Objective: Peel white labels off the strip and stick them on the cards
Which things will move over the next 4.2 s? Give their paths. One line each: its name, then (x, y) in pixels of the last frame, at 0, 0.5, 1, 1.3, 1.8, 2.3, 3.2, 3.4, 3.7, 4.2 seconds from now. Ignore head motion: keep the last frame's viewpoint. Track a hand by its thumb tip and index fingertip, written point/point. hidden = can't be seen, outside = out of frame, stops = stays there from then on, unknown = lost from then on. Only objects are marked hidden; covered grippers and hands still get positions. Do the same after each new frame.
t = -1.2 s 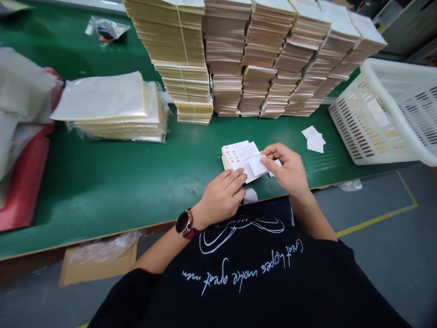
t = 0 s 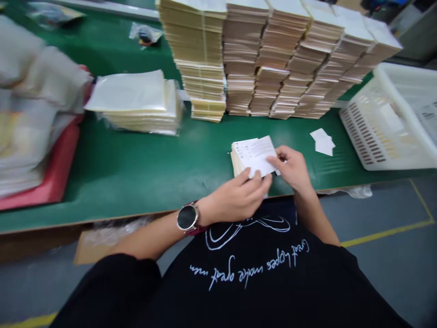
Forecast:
white printed card: (259, 157) (301, 145) (291, 160) stops
white label backing strip: hidden hidden hidden hidden hidden hidden hidden hidden (278, 185) (256, 186)
small white label: hidden hidden hidden hidden hidden hidden hidden hidden (281, 180) (317, 124)
left hand: (260, 197)/(262, 190) (278, 212)/(276, 201) (286, 201)/(279, 195) (294, 198)/(285, 194) (299, 195)/(290, 189) (302, 206)/(299, 197) (299, 198)/(299, 192) (289, 192)/(292, 191) (278, 187)/(286, 176) (253, 173)/(253, 182)
right hand: (268, 157)/(274, 162) (304, 152)/(302, 154) (293, 187)/(297, 171) (288, 200)/(294, 185) (292, 201)/(296, 191) (295, 197)/(301, 189) (297, 193)/(303, 187) (294, 190)/(301, 187) (288, 176)/(291, 174) (287, 189)/(317, 142)

